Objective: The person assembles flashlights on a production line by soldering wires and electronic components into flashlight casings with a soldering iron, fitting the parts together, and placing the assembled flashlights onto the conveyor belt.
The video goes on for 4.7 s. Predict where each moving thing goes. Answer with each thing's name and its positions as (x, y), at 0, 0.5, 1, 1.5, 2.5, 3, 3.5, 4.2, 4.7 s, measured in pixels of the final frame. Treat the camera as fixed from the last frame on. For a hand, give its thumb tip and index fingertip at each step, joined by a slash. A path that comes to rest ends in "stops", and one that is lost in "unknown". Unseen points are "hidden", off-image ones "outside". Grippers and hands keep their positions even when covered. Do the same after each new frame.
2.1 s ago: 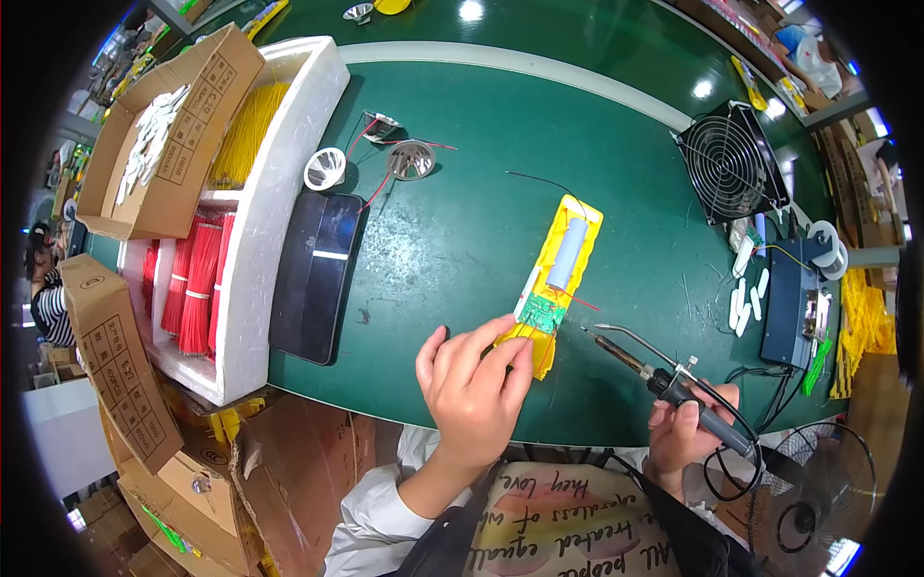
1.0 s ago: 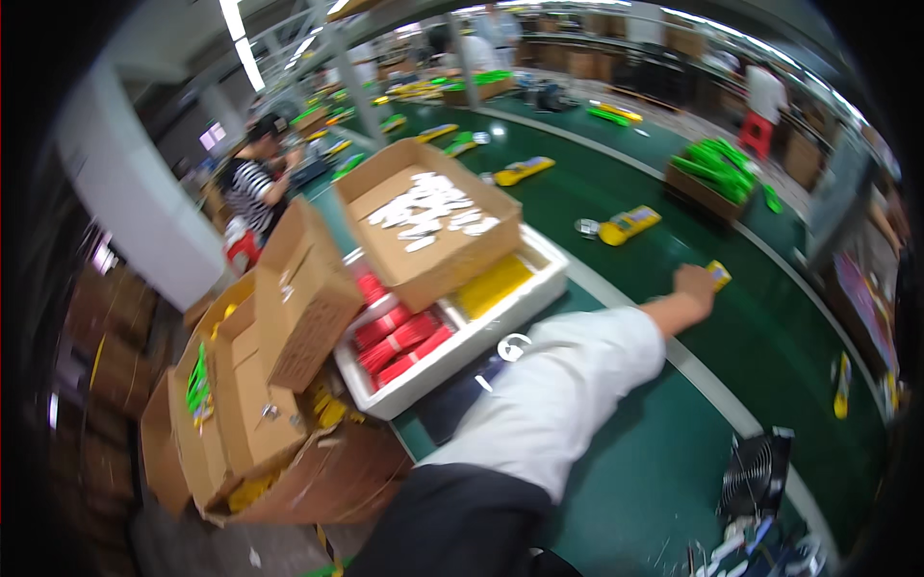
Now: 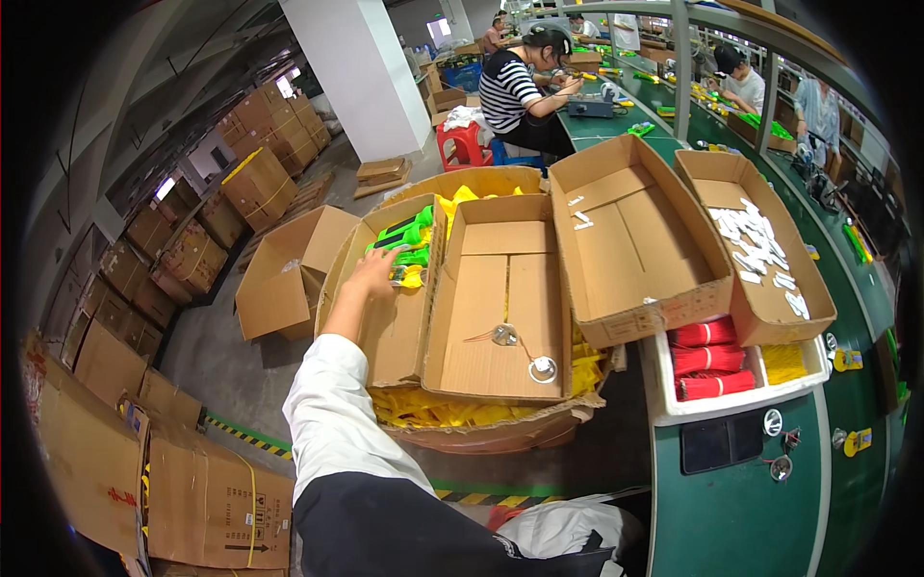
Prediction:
yellow flashlight casing with battery: (409, 276) (398, 276) (452, 274) outside outside outside outside stops
green flashlight casing: (404, 258) (396, 253) (484, 220) (764, 560) outside outside stops
silver reflector cup: hidden (420, 278) (479, 323) outside outside stops
left hand: (388, 286)/(396, 252) (390, 287)/(387, 256) (457, 261)/(453, 211) (735, 561)/(759, 552) (735, 547)/(741, 539) (715, 570)/(718, 565) outside/(717, 574) (706, 576)/(714, 574) (706, 575)/(712, 574)

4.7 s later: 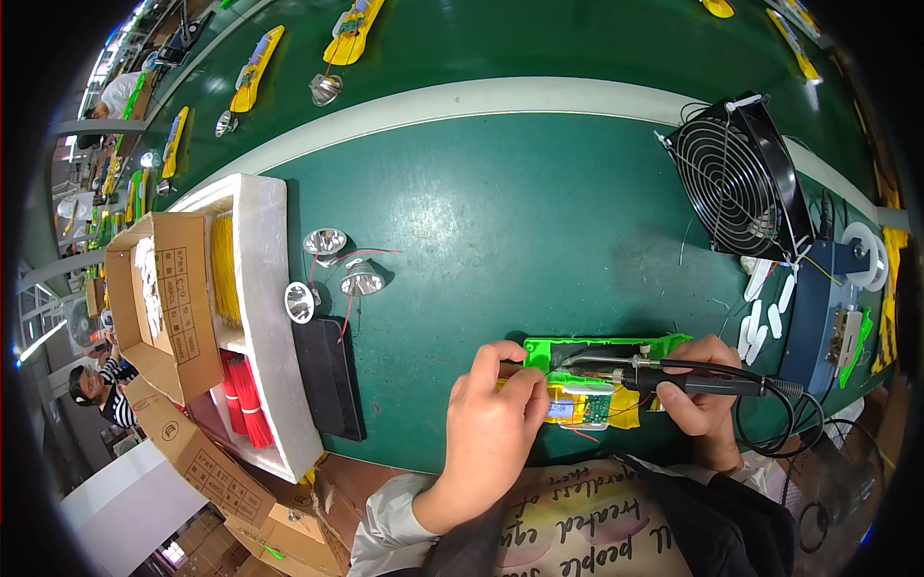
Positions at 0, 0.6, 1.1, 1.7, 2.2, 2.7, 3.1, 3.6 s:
soldering iron: (664, 379) (660, 378) (660, 378) (717, 366) (732, 349) (733, 341) stops
right hand: (656, 387)/(678, 367) (651, 385)/(673, 366) (653, 386)/(672, 363) (720, 372)/(737, 353) (747, 354)/(754, 334) (744, 343)/(746, 329) (742, 340)/(744, 325) (742, 335)/(743, 322)

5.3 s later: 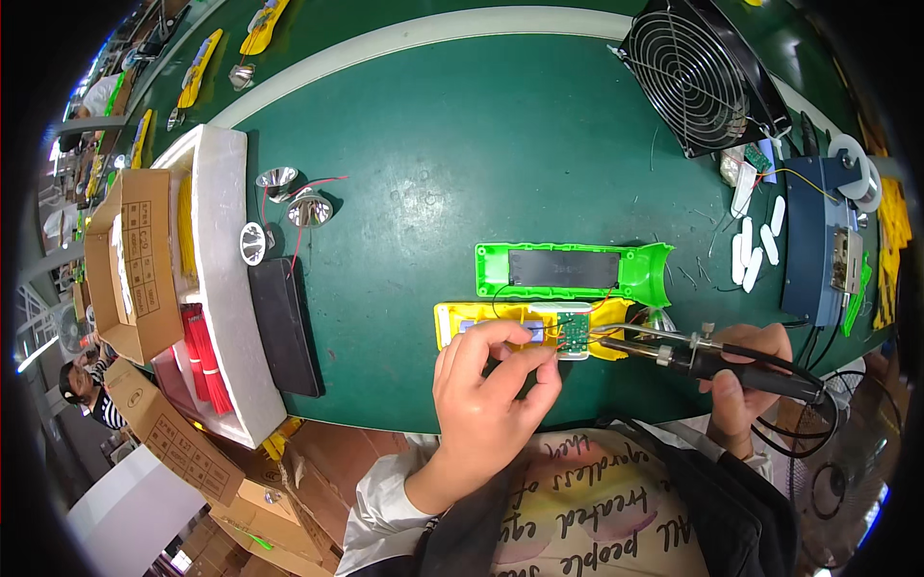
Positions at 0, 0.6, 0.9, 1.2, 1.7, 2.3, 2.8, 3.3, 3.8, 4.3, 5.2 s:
soldering iron: (715, 366) (697, 358) (695, 359) (695, 360) (695, 359) (702, 361) (762, 279) (726, 241) (722, 246) (730, 241) (737, 228)
left hand: (538, 363)/(545, 350) (548, 352)/(545, 344) (548, 351)/(546, 344) (549, 354)/(547, 347) (546, 352)/(547, 343) (547, 352)/(547, 343) (546, 353)/(544, 344) (550, 348)/(542, 342) (545, 345)/(543, 340) (543, 342)/(540, 338) (541, 299)/(537, 291)
right hand: (716, 374)/(736, 348) (694, 368)/(714, 343) (695, 370)/(715, 344) (694, 371)/(716, 345) (693, 372)/(717, 344) (702, 372)/(725, 346) (787, 302)/(789, 275) (739, 240)/(746, 226) (735, 246)/(741, 235) (743, 238)/(744, 228) (749, 221)/(752, 215)

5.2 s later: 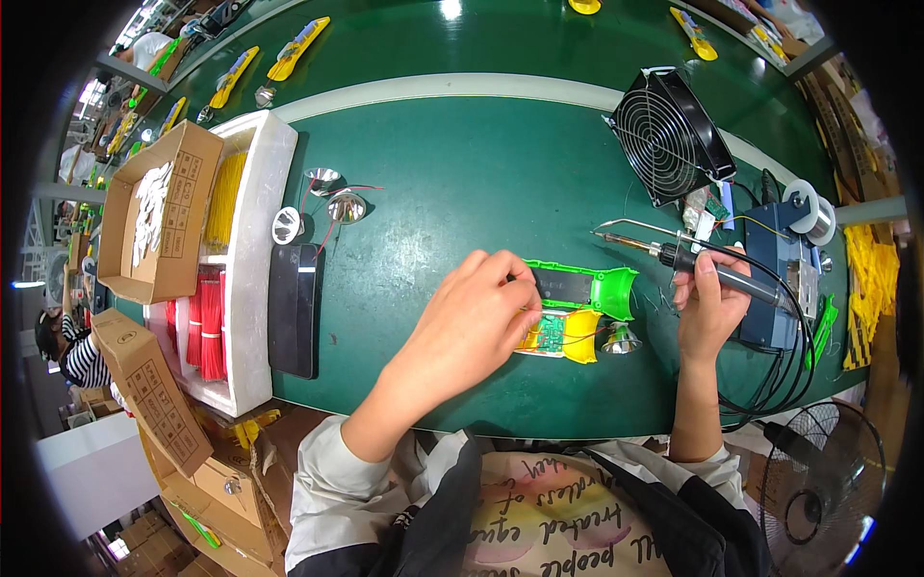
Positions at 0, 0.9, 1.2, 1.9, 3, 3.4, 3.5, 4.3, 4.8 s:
soldering iron: (693, 263) (709, 260) (703, 258) (699, 257) (698, 249) (696, 246) (697, 246) (700, 243) (552, 163)
yellow flashlight casing with battery: (546, 335) (516, 330) (518, 330) (531, 333) (537, 320) (542, 313) (543, 310) (541, 323) (479, 348)
left hand: (528, 312)/(525, 305) (451, 342)/(446, 327) (510, 370)/(511, 356) (540, 370)/(553, 337) (535, 352)/(543, 302) (537, 336)/(536, 296) (538, 332)/(537, 293) (530, 351)/(540, 334) (475, 384)/(492, 377)
right hand: (702, 255)/(706, 253) (724, 252)/(725, 250) (720, 251)/(718, 249) (711, 249)/(713, 247) (703, 239)/(701, 236) (702, 236)/(700, 232) (702, 235)/(700, 232) (717, 237)/(706, 226) (574, 153)/(555, 162)

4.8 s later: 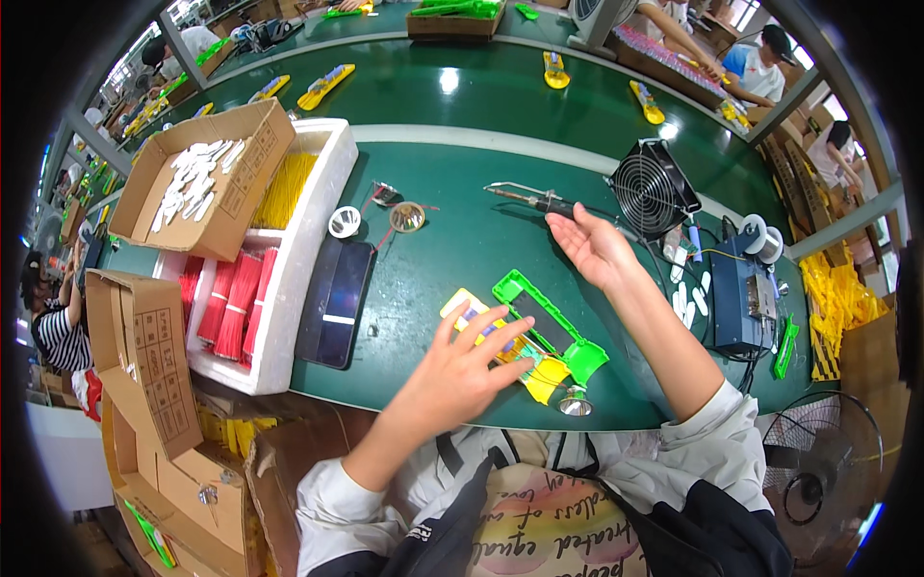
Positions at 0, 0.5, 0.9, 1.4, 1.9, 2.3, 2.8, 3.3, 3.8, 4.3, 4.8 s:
yellow flashlight casing with battery: (508, 346) (502, 340) (502, 340) (446, 370) (458, 373) (460, 378) (469, 384) stops
green flashlight casing: (547, 323) (547, 323) (547, 323) (474, 414) (476, 412) (476, 408) (486, 413) (484, 414) (486, 416) (487, 418) (484, 410)
left hand: (505, 378)/(522, 368) (547, 407)/(523, 418) (537, 400)/(518, 413) (423, 405)/(413, 385) (445, 396)/(430, 383) (458, 414)/(423, 394) (466, 413)/(435, 395) (469, 412)/(439, 393) (467, 415)/(443, 389) (472, 415)/(446, 390) (454, 408)/(436, 391)
right hand: (581, 201)/(564, 209) (576, 206)/(563, 224) (536, 238)/(543, 252) (475, 384)/(435, 362) (471, 381)/(435, 365) (476, 388)/(443, 364) (480, 397)/(439, 372) (477, 395)/(439, 374) (487, 397)/(438, 373) (490, 400)/(439, 377) (473, 391)/(448, 366)

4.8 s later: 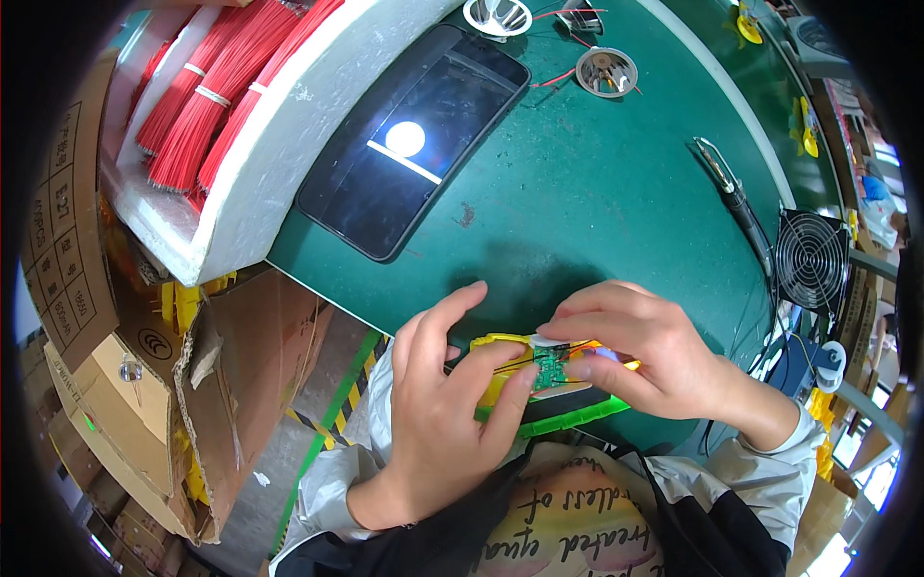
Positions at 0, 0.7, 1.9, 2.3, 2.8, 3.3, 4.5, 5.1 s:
yellow flashlight casing with battery: (560, 364) (563, 376) (552, 355) (553, 348) (548, 361) (570, 399) (573, 332) (573, 332)
green flashlight casing: (569, 411) (573, 413) (569, 413) (572, 417) (572, 419) (551, 422) (553, 397) (551, 384)
silver reflector cup: (633, 417) (633, 417) (633, 417) (633, 417) (633, 417) (633, 417) (633, 417) (435, 379)
left hand: (526, 382)/(514, 350) (528, 379)/(525, 372) (516, 366)/(515, 348) (524, 348)/(522, 335) (528, 348)/(523, 343) (503, 415)/(509, 395) (466, 426)/(443, 385) (449, 366)/(435, 371)
right hand: (570, 380)/(555, 329) (554, 362)/(548, 349) (581, 337)/(572, 320) (591, 328)/(566, 312) (586, 349)/(559, 328) (585, 406)/(579, 345) (623, 416)/(638, 407) (616, 410)/(620, 405)

